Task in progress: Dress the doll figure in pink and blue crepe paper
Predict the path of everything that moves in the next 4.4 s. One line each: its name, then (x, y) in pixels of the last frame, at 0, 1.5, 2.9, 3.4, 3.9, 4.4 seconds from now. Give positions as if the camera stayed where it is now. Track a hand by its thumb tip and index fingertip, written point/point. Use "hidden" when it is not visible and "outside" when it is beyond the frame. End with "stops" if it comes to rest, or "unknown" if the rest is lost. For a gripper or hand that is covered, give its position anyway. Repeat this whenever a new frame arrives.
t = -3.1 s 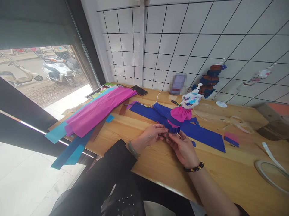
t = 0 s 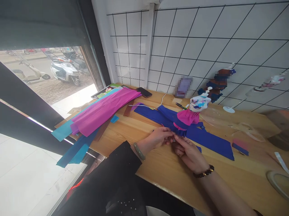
right hand: (175, 136)/(175, 139) (175, 130)/(176, 134) (180, 131)/(179, 136) (180, 135)/(180, 139) stops

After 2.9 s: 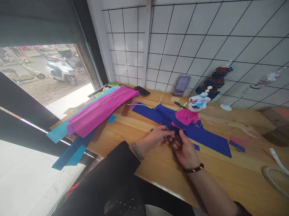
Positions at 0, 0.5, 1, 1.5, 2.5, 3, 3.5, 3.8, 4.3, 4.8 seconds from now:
left hand: (177, 133)/(172, 133) (177, 134)/(171, 134) (177, 135)/(172, 134) (178, 135)/(173, 135) (178, 133)/(174, 134) (183, 136)/(178, 135) unknown
right hand: (179, 130)/(177, 135) (179, 134)/(179, 138) (177, 135)/(178, 138) (177, 134)/(177, 138) (181, 135)/(181, 138) (180, 134)/(179, 138) (184, 135)/(182, 137) (186, 132)/(184, 138) (185, 132)/(185, 138) (183, 131)/(184, 137)

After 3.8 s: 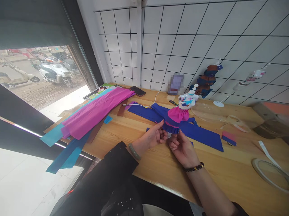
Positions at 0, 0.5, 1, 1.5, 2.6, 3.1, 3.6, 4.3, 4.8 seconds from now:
right hand: (179, 129)/(178, 135) (178, 129)/(179, 135) (177, 129)/(178, 135) (176, 128)/(177, 132) (177, 128)/(176, 136) (175, 130)/(175, 136) (172, 131)/(173, 133) (169, 137)/(170, 139) (215, 106)/(225, 124)

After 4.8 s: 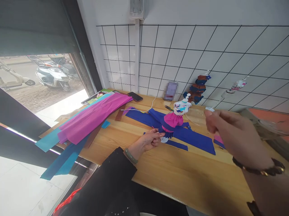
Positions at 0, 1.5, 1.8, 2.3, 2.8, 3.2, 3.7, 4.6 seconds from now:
doll mannequin in pink and blue crepe paper dress: (172, 122) hidden (181, 121) (178, 118) (170, 118) stops
left hand: (165, 135)/(158, 132) (155, 124)/(154, 126) (160, 129)/(159, 128) (160, 131)/(160, 123) (159, 135)/(163, 131) (157, 134)/(161, 136) (155, 131)/(155, 136) (157, 132)/(157, 135)

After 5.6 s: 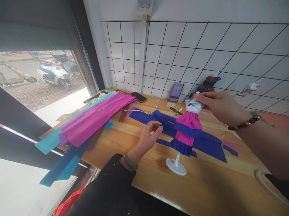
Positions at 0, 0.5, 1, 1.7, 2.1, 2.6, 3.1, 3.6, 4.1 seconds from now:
doll mannequin in pink and blue crepe paper dress: (187, 128) (173, 150) (161, 150) (154, 137) (154, 138) (156, 141) stops
left hand: (162, 128)/(162, 126) (159, 123)/(164, 125) (160, 126)/(159, 118) (146, 116)/(153, 122) (147, 117)/(151, 119) (149, 118)/(150, 115) (152, 119)/(150, 117) (154, 120)/(151, 117) (155, 120)/(151, 118)
right hand: (192, 96)/(191, 100) (161, 117)/(165, 124) (160, 114)/(158, 123) (164, 143)/(164, 138) (164, 143)/(164, 148) (167, 145)/(171, 146) (166, 145)/(164, 143) (165, 141)/(160, 142) (168, 142)/(162, 134)

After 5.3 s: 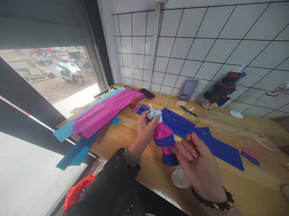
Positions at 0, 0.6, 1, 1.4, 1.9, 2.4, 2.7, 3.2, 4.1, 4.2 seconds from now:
doll mannequin in pink and blue crepe paper dress: (164, 139) (163, 138) (163, 137) (158, 139) (163, 139) (168, 142) (169, 143) (166, 141) (162, 100) (162, 94)
left hand: (158, 116)/(153, 111) (158, 115)/(153, 111) (155, 114)/(157, 111) (156, 115)/(159, 111) (161, 117)/(162, 115) (164, 118)/(164, 116) (165, 119)/(165, 116) (162, 117)/(162, 115) (164, 79)/(160, 77) (167, 73)/(163, 70)
right hand: (193, 133)/(190, 144) (192, 135)/(190, 146) (214, 151)/(218, 170) (198, 153)/(207, 171) (175, 146)/(177, 148) (178, 142)/(179, 144) (182, 143)/(181, 144) (178, 146)/(180, 143) (171, 147)/(173, 158) (170, 147)/(173, 158)

